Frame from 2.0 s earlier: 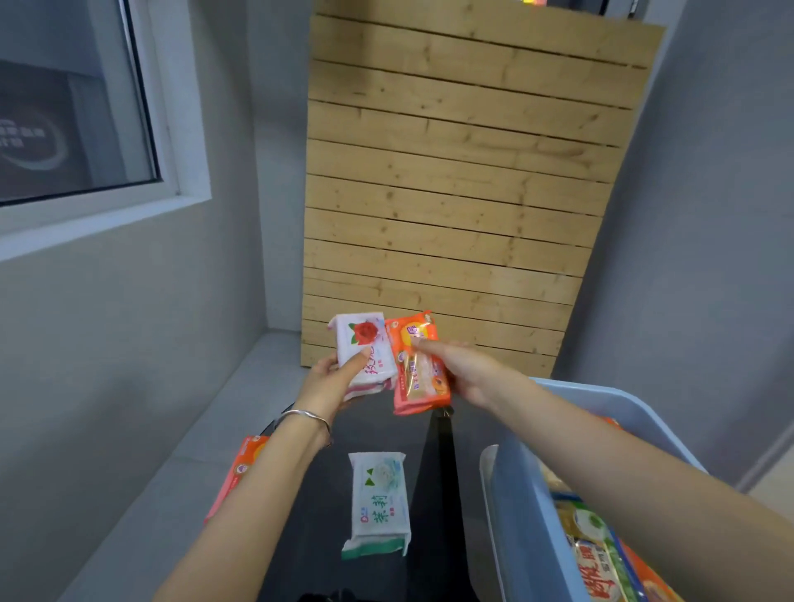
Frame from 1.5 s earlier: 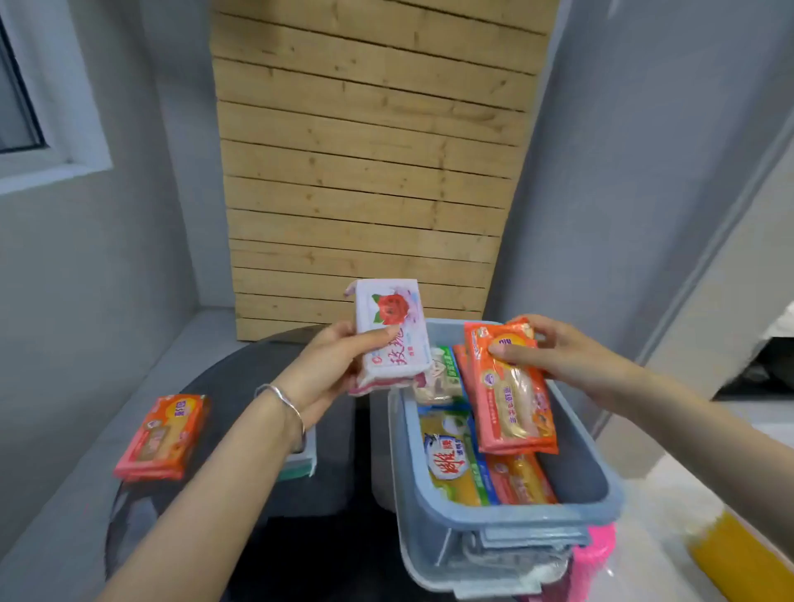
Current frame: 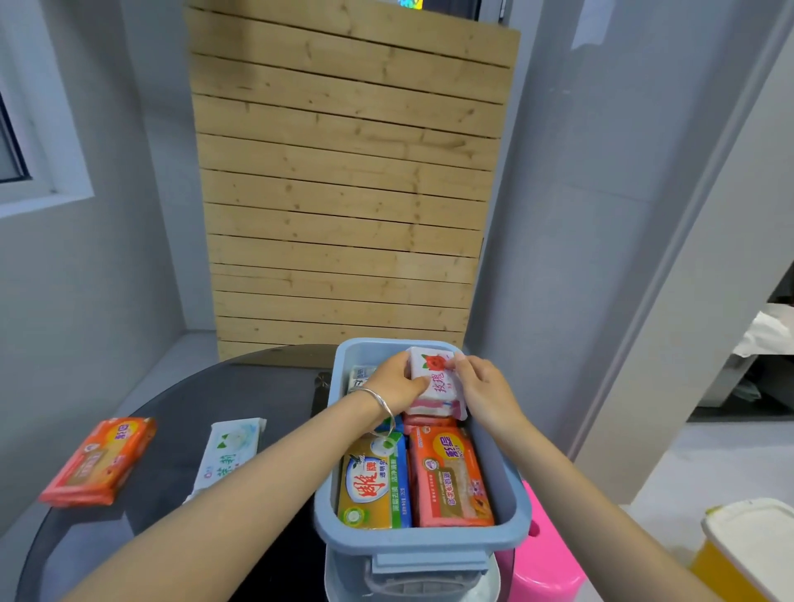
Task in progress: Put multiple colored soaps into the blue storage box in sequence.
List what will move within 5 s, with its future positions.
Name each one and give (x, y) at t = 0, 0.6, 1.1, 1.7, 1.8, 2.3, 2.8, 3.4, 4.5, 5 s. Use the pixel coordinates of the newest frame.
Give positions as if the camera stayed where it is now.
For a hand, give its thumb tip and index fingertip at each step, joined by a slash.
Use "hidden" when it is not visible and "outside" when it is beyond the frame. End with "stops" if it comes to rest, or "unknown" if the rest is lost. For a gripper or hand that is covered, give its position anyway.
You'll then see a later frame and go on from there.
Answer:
orange soap pack: (101, 460) (101, 460) (121, 456) (154, 461) (154, 431) (308, 371) (354, 384) (370, 377) (388, 382) (183, 381)
white and green jasmine soap pack: (227, 457) (227, 457) (221, 462) (199, 452) (198, 417) (393, 375) (437, 461) (444, 461) (448, 462) (230, 455)
left hand: (429, 377)/(432, 365) (155, 411)/(127, 384) (136, 461)/(95, 454) (157, 461)/(141, 466) (153, 427)/(143, 433) (313, 370)/(297, 363) (369, 380)/(346, 377) (383, 358)/(362, 320) (396, 361)/(393, 338) (382, 388)/(365, 382)
right hand: (452, 355)/(440, 370) (222, 377)/(231, 362) (181, 459)/(253, 445) (175, 451)/(218, 444) (177, 417)/(217, 417) (383, 364)/(416, 346) (410, 447)/(453, 409) (417, 401)/(426, 376) (415, 405)/(435, 365) (449, 410)/(438, 410)

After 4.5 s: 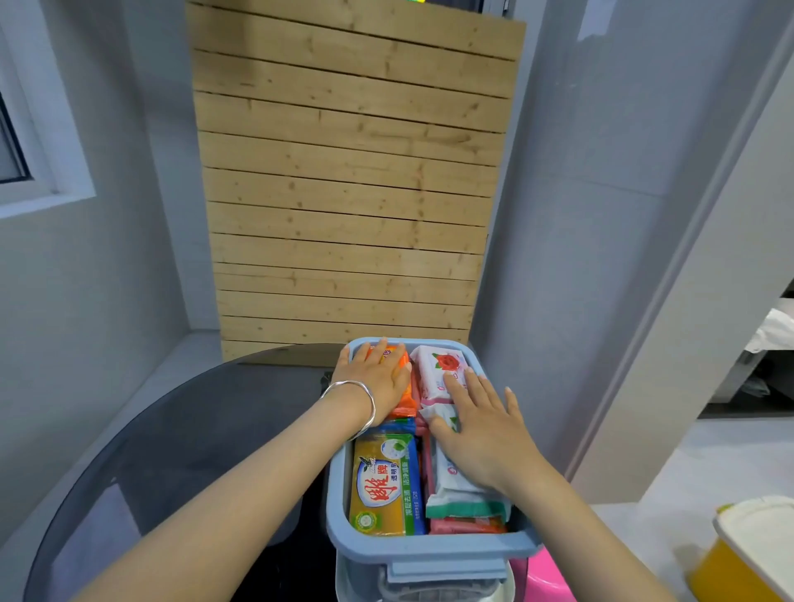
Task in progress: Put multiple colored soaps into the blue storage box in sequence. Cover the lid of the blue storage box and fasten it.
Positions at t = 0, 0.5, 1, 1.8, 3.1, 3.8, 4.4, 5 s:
orange soap pack: (397, 382) (188, 383) (188, 383) (188, 383) (188, 383) (188, 383) hidden hidden
white and green jasmine soap pack: (462, 465) (237, 466) stops
blue storage box: (428, 472) (432, 469) (409, 446) (185, 459) (189, 505) stops
white box lid with handle: (428, 592) (428, 592) (428, 592) (428, 592) (400, 498) (496, 404) (270, 233) (233, 349)
left hand: (405, 361)/(401, 337) (392, 389)/(374, 383) (370, 376)/(362, 366) (184, 401)/(185, 383) (394, 484)/(339, 445) (435, 374)/(435, 372) (160, 195)/(244, 218) (78, 344)/(110, 354)
right hand: (426, 407)/(445, 365) (462, 412)/(449, 411) (454, 387)/(438, 385) (218, 429)/(264, 387) (449, 500)/(452, 467) (571, 388)/(570, 360) (169, 331)/(212, 217) (259, 322)/(269, 298)

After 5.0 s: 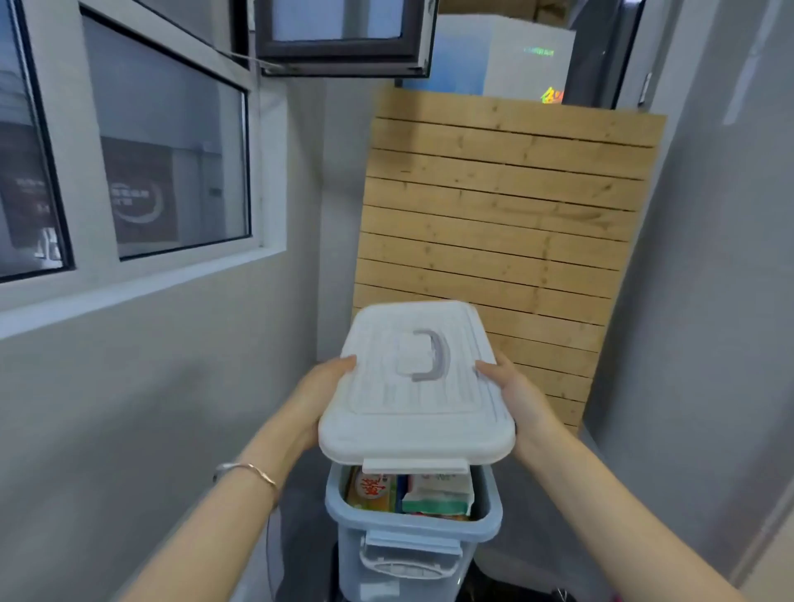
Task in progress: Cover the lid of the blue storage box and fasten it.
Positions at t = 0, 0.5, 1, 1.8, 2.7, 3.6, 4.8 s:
blue storage box: (412, 521) (412, 521) (410, 561) (465, 481) (470, 476) (464, 485) (477, 495)
white box lid with handle: (417, 382) (412, 447) (416, 450) (481, 416) (473, 410) (489, 419) (484, 418)
left hand: (356, 362)/(370, 372) (356, 416)/(354, 408) (369, 427)/(375, 439) (476, 427)/(447, 441) (413, 384)/(412, 393) (404, 420)/(393, 412) (431, 401)/(412, 373)
right hand: (474, 364)/(471, 347) (467, 446)/(457, 415) (469, 442)/(467, 415) (563, 451)/(550, 454) (561, 440)/(575, 423) (401, 382)/(392, 369) (467, 399)/(461, 387)

